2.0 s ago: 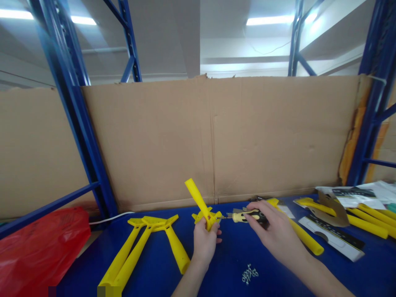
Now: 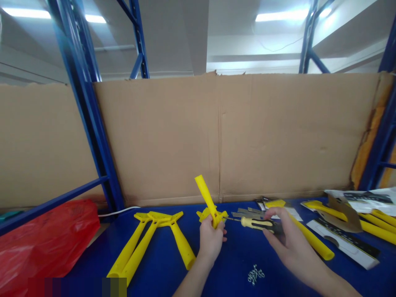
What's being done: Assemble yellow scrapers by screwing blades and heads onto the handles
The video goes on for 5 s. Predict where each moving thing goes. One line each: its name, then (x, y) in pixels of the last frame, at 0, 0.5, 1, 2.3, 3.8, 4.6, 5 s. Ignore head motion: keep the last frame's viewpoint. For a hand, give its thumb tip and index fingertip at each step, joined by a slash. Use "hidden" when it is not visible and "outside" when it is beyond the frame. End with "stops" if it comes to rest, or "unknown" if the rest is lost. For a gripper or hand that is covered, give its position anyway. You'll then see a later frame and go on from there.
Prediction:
right hand: (263, 222)/(263, 215) (267, 221)/(265, 214) (266, 216)/(265, 205) (263, 220)/(262, 207) (265, 225)/(262, 211) (267, 224)/(264, 223) (263, 229)/(261, 213)

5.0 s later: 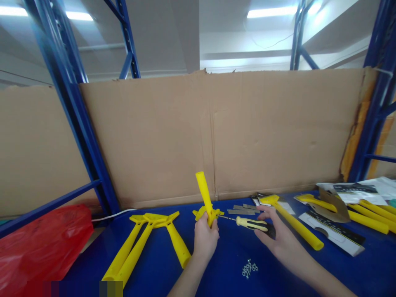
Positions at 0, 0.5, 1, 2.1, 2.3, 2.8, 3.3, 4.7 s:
yellow assembled scraper: (205, 196) (208, 196) (213, 195) (207, 195) (206, 195) (220, 197) (234, 192) (301, 214)
yellow and black screwdriver: (246, 223) (246, 227) (247, 226) (247, 227) (247, 225) (248, 226) (247, 242) (247, 242)
yellow scraper handle: (178, 240) (178, 240) (178, 240) (178, 240) (178, 240) (178, 240) (178, 240) (169, 216)
right hand: (257, 224)/(255, 210) (257, 222)/(253, 219) (259, 221)/(257, 225) (256, 232)/(254, 230) (256, 229)/(255, 228) (255, 229)/(254, 229) (266, 210)/(278, 188) (304, 212)/(300, 214)

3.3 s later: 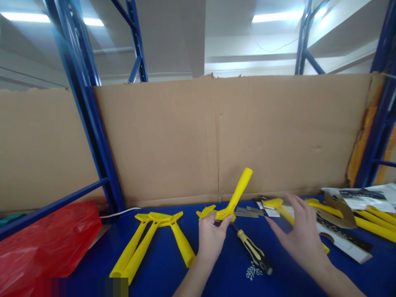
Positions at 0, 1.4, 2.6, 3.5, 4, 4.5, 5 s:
yellow assembled scraper: (238, 194) (305, 217) (318, 232) stops
yellow scraper handle: (182, 240) (174, 216) (208, 240) (213, 248) (220, 251) (225, 255) (226, 256)
grey metal blade: hidden hidden (245, 214) (244, 205) (234, 204) (227, 211) (227, 213)
left hand: (230, 215)/(229, 219) (181, 222)/(182, 217) (215, 211)/(210, 211) (218, 212)/(218, 212) (225, 216)/(229, 219) (231, 212)/(237, 222) (228, 213)/(232, 218)
right hand: (270, 212)/(282, 191) (308, 215)/(304, 218) (258, 218)/(250, 216) (247, 208)/(246, 211) (241, 207)/(236, 205) (239, 216)/(227, 214) (237, 216)/(229, 208)

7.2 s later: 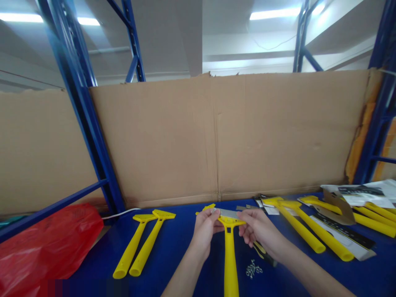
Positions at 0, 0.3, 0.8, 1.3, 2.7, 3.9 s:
yellow scraper handle: (230, 254) (233, 254) (238, 256) (246, 252) (249, 255) (249, 255)
small yellow clamp plate: (209, 207) (209, 207) (209, 207) (209, 207) (207, 210) (195, 197)
left hand: (223, 207)/(223, 211) (222, 207)/(223, 211) (224, 209)/(224, 212) (225, 204)/(223, 211) (200, 214)/(205, 205) (198, 205)/(194, 196)
right hand: (235, 212)/(238, 221) (237, 215)/(238, 220) (238, 210)/(238, 216) (233, 209)/(229, 223) (231, 226)/(231, 225) (230, 226)/(231, 226)

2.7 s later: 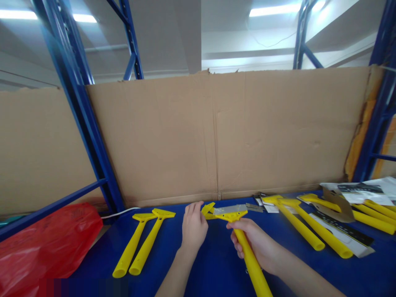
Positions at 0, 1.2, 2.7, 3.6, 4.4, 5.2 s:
small yellow clamp plate: (207, 209) (195, 196) (217, 199) (228, 215) stops
left hand: (200, 213)/(204, 203) (198, 203)/(194, 195) (218, 198)/(214, 202) (226, 213)/(228, 211) (225, 213)/(229, 210) (230, 220)/(230, 210)

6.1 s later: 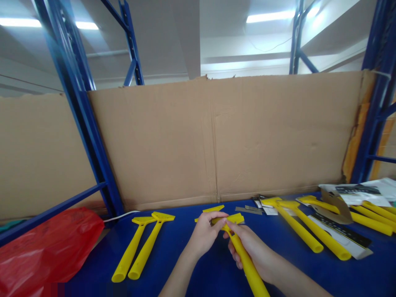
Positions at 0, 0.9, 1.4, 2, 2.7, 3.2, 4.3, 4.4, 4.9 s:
small yellow clamp plate: (228, 219) (226, 218) (226, 219) (225, 218) (224, 219) (226, 222) (222, 243) (222, 242) (228, 234)
left hand: (227, 218)/(230, 215) (227, 220)/(226, 215) (223, 214)/(225, 213) (225, 223)/(225, 215) (224, 219)/(219, 216) (230, 225)/(224, 222) (225, 216)/(221, 213) (224, 214)/(221, 212) (228, 226)/(220, 221)
right hand: (228, 218)/(225, 232) (228, 220)/(225, 233) (229, 220)/(225, 232) (229, 228)/(226, 232) (231, 229)/(224, 232) (235, 211)/(228, 227) (227, 235)/(225, 230) (227, 234)/(224, 229) (230, 225)/(228, 225)

